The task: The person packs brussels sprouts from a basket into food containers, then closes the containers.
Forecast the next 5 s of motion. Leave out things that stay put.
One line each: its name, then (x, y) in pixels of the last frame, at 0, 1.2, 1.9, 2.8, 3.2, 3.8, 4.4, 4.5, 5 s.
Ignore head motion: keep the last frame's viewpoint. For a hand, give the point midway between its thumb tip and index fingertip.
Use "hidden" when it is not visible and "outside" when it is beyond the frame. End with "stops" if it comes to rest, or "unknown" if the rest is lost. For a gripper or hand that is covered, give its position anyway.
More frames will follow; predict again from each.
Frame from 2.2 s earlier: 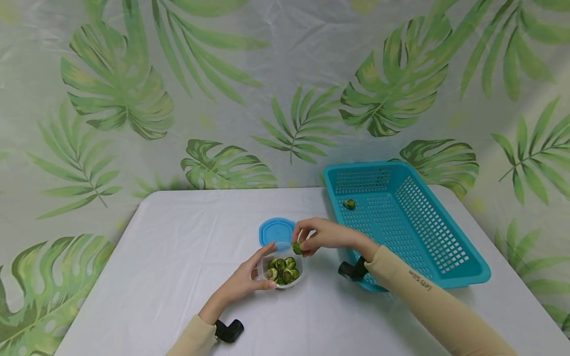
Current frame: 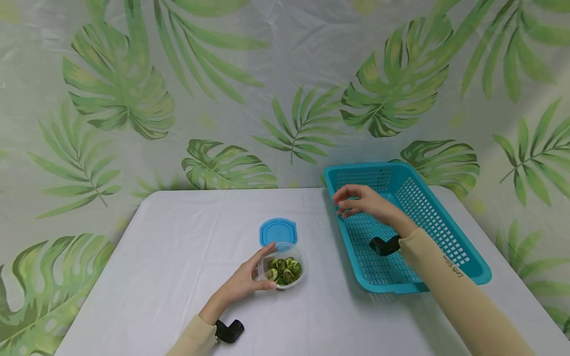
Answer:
brussels sprout: (350, 205) (350, 205) (350, 204) (351, 202) (352, 200) (355, 197) (350, 202) (349, 204) (339, 211)
right hand: (340, 202) (355, 196) (355, 203) (355, 202) (355, 198) (359, 195) (354, 200) (352, 202) (343, 209)

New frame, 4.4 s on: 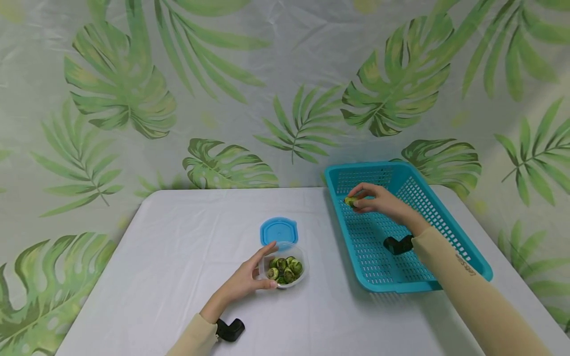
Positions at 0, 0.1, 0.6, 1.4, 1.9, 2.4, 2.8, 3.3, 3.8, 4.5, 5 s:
brussels sprout: (351, 202) (349, 204) (339, 210) (313, 231) (301, 238) (293, 244) (283, 253) stops
right hand: (355, 200) (353, 201) (343, 208) (317, 228) (305, 236) (297, 242) (298, 246) (297, 232) (294, 226) (297, 229) (298, 227)

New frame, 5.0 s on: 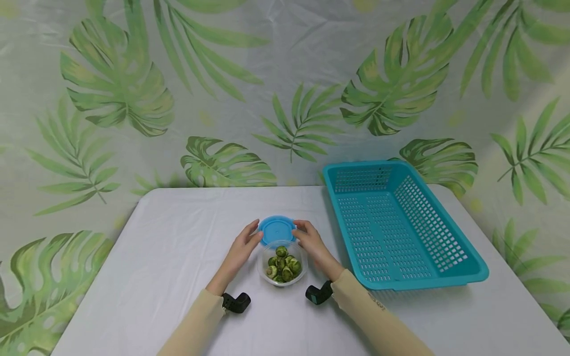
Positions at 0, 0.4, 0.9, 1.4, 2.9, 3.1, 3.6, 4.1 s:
blue plastic lid: (277, 230) (278, 228) (281, 216) (282, 226) (283, 260) stops
left hand: (264, 225) (266, 220) (267, 210) (268, 219) (270, 254) (274, 256) stops
right hand: (297, 226) (298, 224) (303, 215) (305, 219) (301, 246) stops

